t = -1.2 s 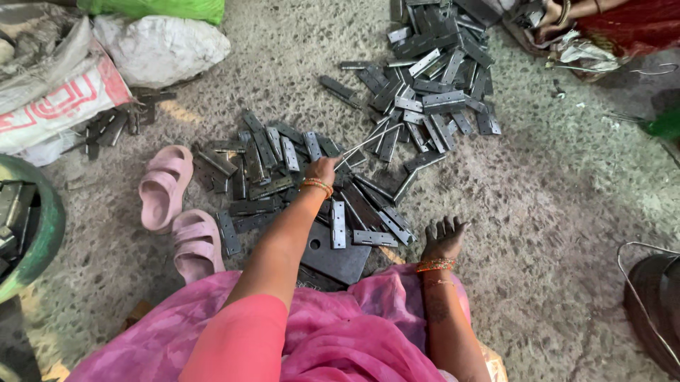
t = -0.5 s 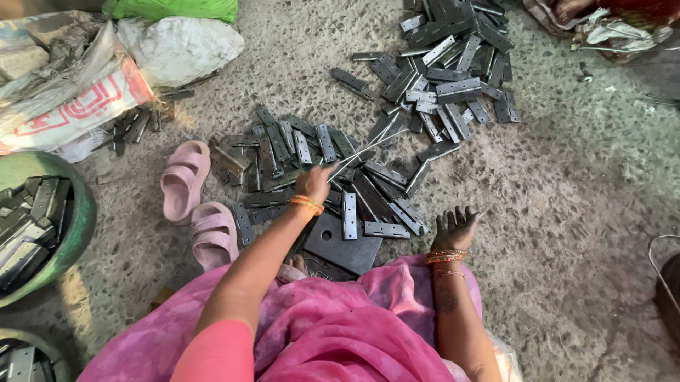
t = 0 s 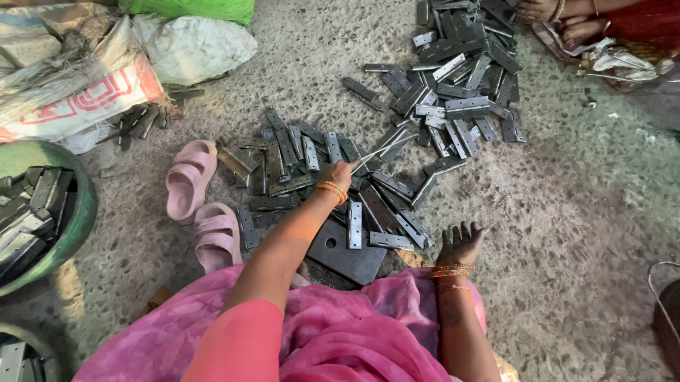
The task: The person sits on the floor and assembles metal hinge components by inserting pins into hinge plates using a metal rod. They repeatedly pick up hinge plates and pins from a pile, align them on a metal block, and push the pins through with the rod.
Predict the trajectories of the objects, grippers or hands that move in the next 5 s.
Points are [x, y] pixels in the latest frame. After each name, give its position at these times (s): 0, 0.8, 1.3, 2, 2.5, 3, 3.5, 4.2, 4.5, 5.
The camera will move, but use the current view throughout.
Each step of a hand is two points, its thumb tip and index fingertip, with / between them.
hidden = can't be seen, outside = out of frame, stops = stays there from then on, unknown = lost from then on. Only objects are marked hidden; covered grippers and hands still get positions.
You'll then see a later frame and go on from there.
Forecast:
pair of thin metal rods: [380, 149] [348, 189] [334, 178] [388, 169] [417, 182] [439, 218] [377, 214] [201, 179] [204, 180] [149, 205]
pink sandal: [190, 179] [190, 179] [190, 179] [190, 179] [190, 179] [190, 179] [190, 179] [190, 179] [188, 174] [141, 201]
dark metal hinge plate: [445, 166] [445, 166] [445, 166] [445, 166] [445, 166] [468, 203] [408, 178] stops
left hand: [347, 163]/[361, 157] [312, 222]/[325, 196] [287, 206]/[304, 189] [352, 188]/[363, 181] [391, 224]/[400, 201] [401, 232]/[419, 221] [334, 227]/[351, 216] [195, 209]/[192, 193] [178, 194]/[183, 200] [130, 220]/[135, 225]
right hand: [490, 225]/[477, 215] [484, 232]/[470, 221] [496, 229]/[480, 219] [498, 226]/[482, 214] [492, 230]/[476, 217] [508, 235]/[498, 223] [510, 225]/[500, 216] [475, 192]/[455, 187] stops

